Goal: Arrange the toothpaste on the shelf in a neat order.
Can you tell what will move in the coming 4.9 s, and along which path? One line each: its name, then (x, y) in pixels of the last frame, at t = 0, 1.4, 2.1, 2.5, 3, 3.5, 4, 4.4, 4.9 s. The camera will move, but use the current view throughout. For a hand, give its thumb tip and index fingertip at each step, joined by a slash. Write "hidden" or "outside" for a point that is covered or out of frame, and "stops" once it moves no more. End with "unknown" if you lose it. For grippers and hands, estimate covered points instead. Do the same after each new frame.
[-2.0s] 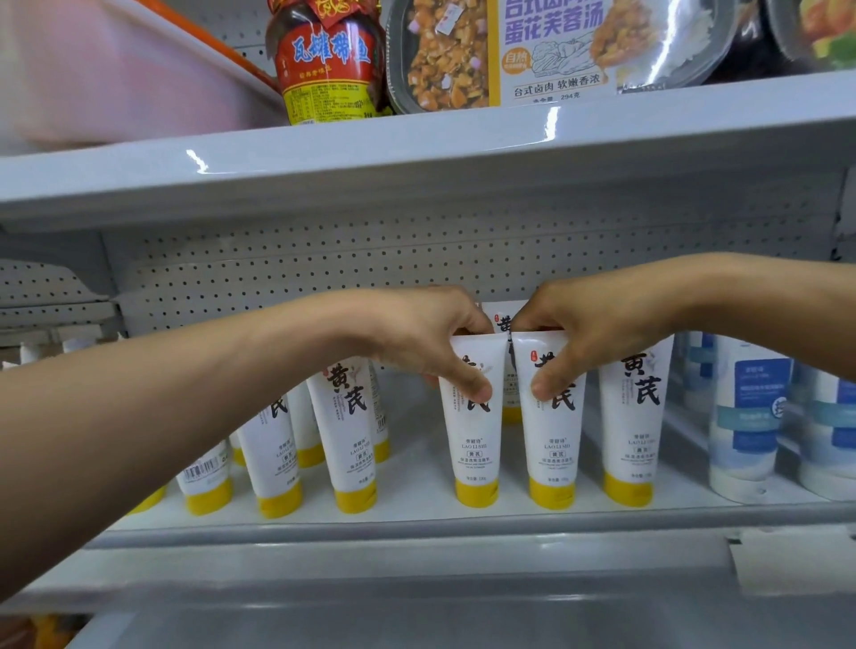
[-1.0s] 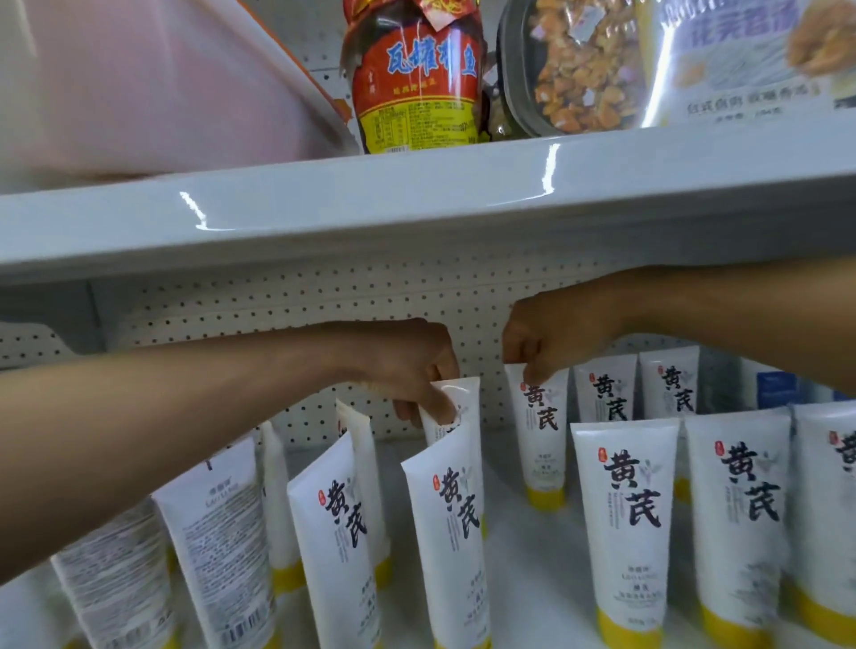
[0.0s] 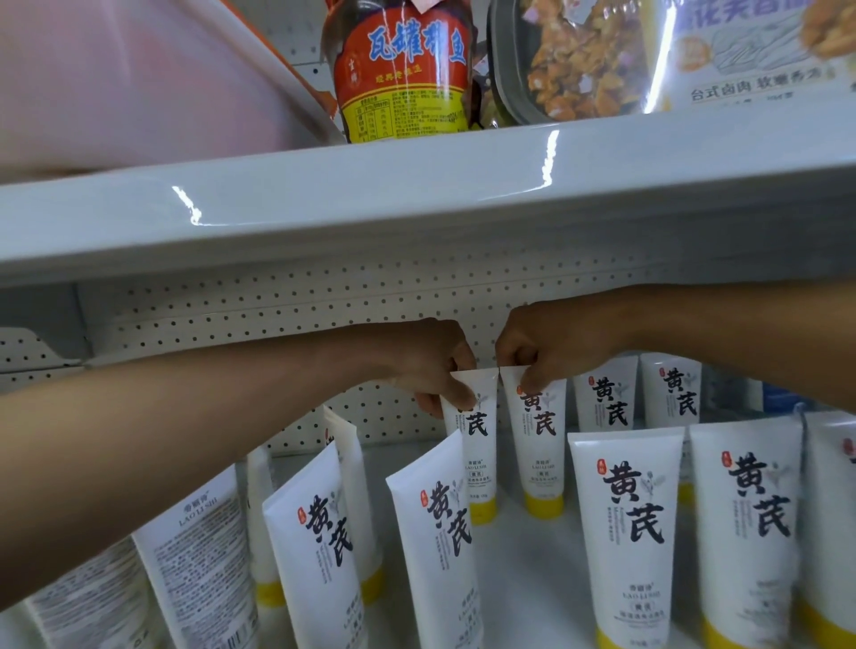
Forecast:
white tube with yellow cap: (439, 546) (439, 546) (439, 546) (439, 546) (439, 546) (467, 557) (522, 555) stops
white tube with yellow cap: (317, 551) (317, 551) (317, 551) (317, 551) (317, 551) (330, 569) (403, 556) (412, 562) (419, 565)
white tube with yellow cap: (473, 442) (461, 430) (461, 426) (463, 421) stops
white tube with yellow cap: (356, 498) (394, 463) (399, 456) (395, 457) (391, 465) stops
left hand: (474, 404)/(474, 393) (398, 426)/(398, 396) (406, 420)/(413, 404) (410, 423)/(415, 406) (365, 379)/(356, 404) (357, 511)/(326, 460) (404, 496)/(418, 480) (417, 506)/(431, 483) (415, 526)/(421, 505)
right hand: (518, 390)/(514, 385) (454, 408)/(461, 402) (454, 411)/(461, 407) (450, 401)/(441, 384) (456, 469)/(379, 443) (446, 538)/(451, 523) (497, 536)/(509, 522) (501, 541)/(502, 515) (514, 549)/(513, 518)

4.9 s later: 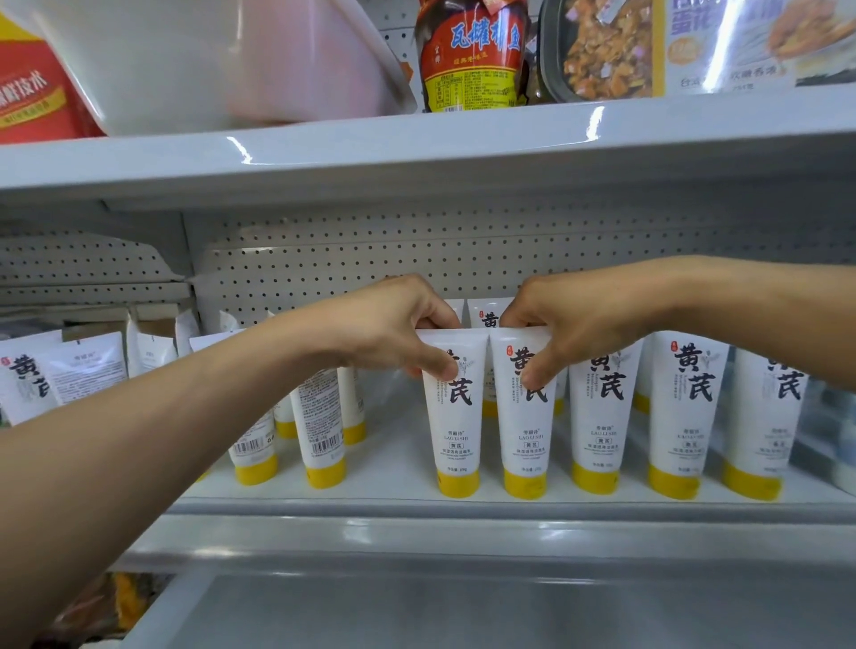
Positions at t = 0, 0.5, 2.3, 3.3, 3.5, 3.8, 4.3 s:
white tube with yellow cap: (526, 413) (526, 414) (556, 423) stops
white tube with yellow cap: (487, 328) (487, 328) (437, 357) stops
white tube with yellow cap: (350, 405) (350, 405) (398, 364) (388, 357) stops
white tube with yellow cap: (285, 418) (285, 418) (285, 418) (285, 418) (302, 367) (331, 367) (349, 359)
left hand: (456, 373)/(460, 364) (452, 366)/(466, 341) (399, 327)/(406, 323) unknown
right hand: (520, 388)/(522, 373) (502, 372)/(493, 352) (424, 323)/(431, 323) (380, 322)/(377, 307) (371, 323)/(377, 316) (381, 325)/(389, 321) (377, 325)/(383, 322)

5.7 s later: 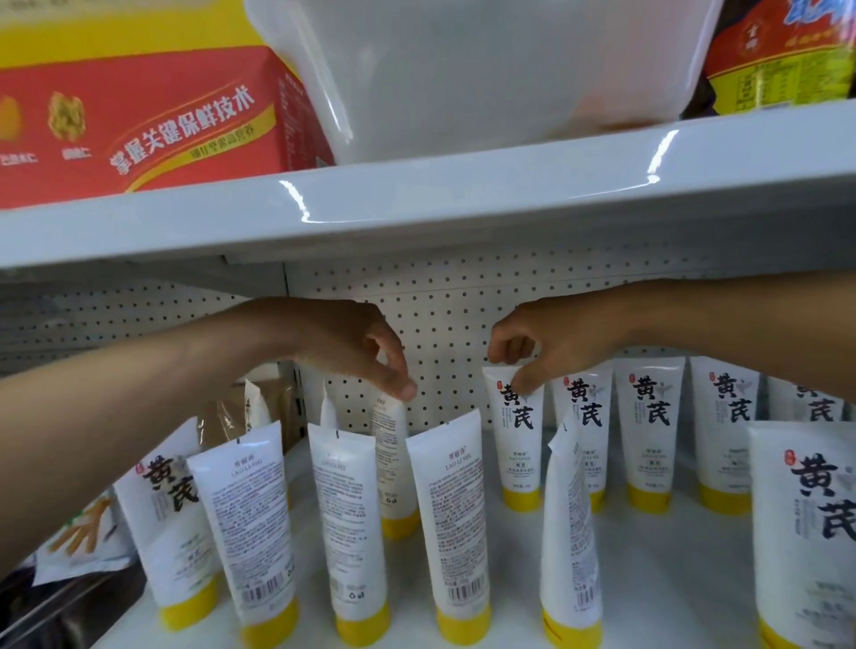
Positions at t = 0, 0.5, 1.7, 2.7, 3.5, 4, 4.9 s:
white tube with yellow cap: (570, 533) (570, 533) (570, 533) (573, 532) (632, 543) (648, 563) (634, 529)
white tube with yellow cap: (453, 526) (453, 526) (453, 526) (461, 543) (489, 549) (472, 556) (466, 531)
white tube with yellow cap: (393, 455) (415, 438) (451, 409) (455, 437) stops
left hand: (424, 388)/(411, 385) (411, 411)/(420, 375) (463, 397)/(470, 373) (446, 452)/(495, 447) (519, 477)/(522, 455) (503, 495)/(512, 395) outside/(514, 631)
right hand: (506, 392)/(488, 362) (501, 399)/(499, 391) (499, 374)/(481, 353) (575, 449)/(537, 442) (627, 489)/(613, 469) (604, 469)/(568, 375) outside/(604, 636)

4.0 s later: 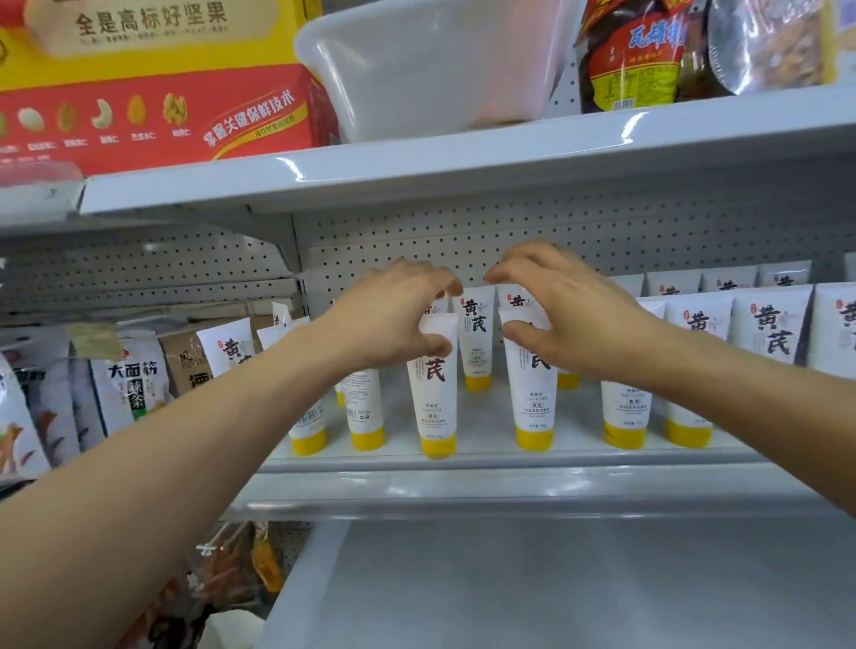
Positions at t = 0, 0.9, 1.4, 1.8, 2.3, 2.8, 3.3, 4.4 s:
white tube with yellow cap: (531, 377) (532, 371) (548, 369) (552, 368) (553, 371) (547, 382) stops
white tube with yellow cap: (433, 384) (431, 377) (477, 374) (483, 372) stops
left hand: (450, 344)/(459, 290) (470, 466)/(460, 434) (512, 467)/(504, 427) (521, 476)/(511, 428) (518, 472)/(516, 417) (425, 486)/(412, 443) (264, 361)/(280, 333) (354, 326)/(357, 321)
right hand: (505, 322)/(489, 273) (508, 446)/(513, 434) (526, 473)/(525, 435) (530, 458)/(517, 405) (549, 464)/(518, 414) (501, 481)/(497, 485) (375, 359)/(370, 369) (414, 317)/(419, 305)

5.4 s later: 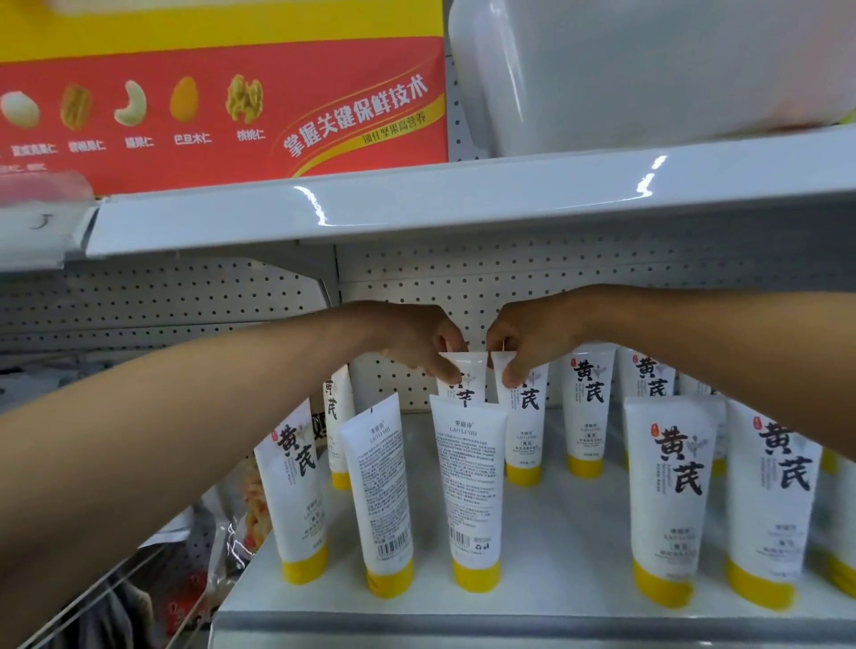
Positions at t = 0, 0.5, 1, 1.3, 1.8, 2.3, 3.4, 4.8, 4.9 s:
white tube with yellow cap: (471, 492) (471, 492) (471, 492) (471, 492) (471, 492) (471, 492) (477, 495) (527, 546) (529, 549)
white tube with yellow cap: (380, 495) (380, 495) (380, 495) (380, 495) (380, 495) (380, 495) (402, 490) (429, 519) (430, 514)
white tube with yellow cap: (461, 381) (452, 379) (445, 380) (446, 380) (450, 414) stops
white tube with yellow cap: (338, 426) (373, 416) (403, 408) (408, 407) (405, 405) (360, 529) stops
right hand: (501, 383)/(497, 372) (453, 377)/(451, 361) (457, 387)/(460, 380) (456, 387)/(460, 380) (444, 349)/(433, 334) (443, 338)/(454, 296) (460, 572)/(486, 513) (527, 602)/(518, 581) (510, 616)/(491, 563)

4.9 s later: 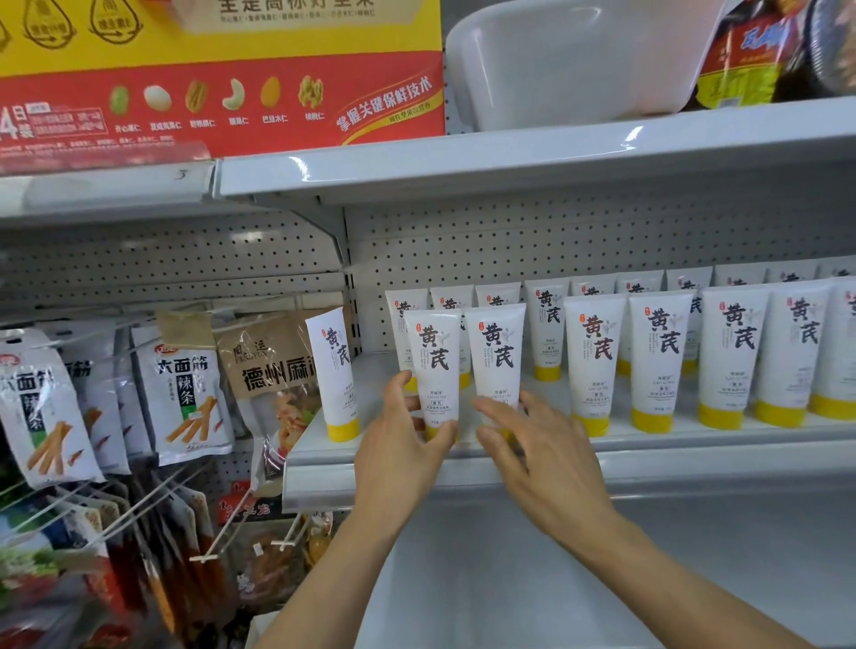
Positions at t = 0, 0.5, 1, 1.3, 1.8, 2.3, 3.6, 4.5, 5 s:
white tube with yellow cap: (496, 371) (529, 364) (532, 364) (531, 366) (511, 393) (511, 393) (511, 393) (520, 373) (520, 382)
white tube with yellow cap: (435, 375) (461, 373) stops
white tube with yellow cap: (333, 375) (333, 375) (333, 375) (333, 375) (336, 375) (405, 376) stops
left hand: (458, 421)/(416, 369) (481, 419)/(454, 379) (487, 414)/(460, 377) (490, 416)/(452, 370) (362, 388)/(325, 369) (409, 397)/(411, 368) (417, 405)/(412, 361) (421, 411)/(415, 370) (421, 400)/(396, 359)
right hand: (486, 427)/(475, 412) (508, 421)/(500, 414) (507, 425)/(498, 407) (515, 429)/(497, 409) (455, 330)/(446, 300) (459, 352)/(465, 343) (455, 351)/(461, 345) (521, 353)/(521, 343) (510, 338)/(502, 296)

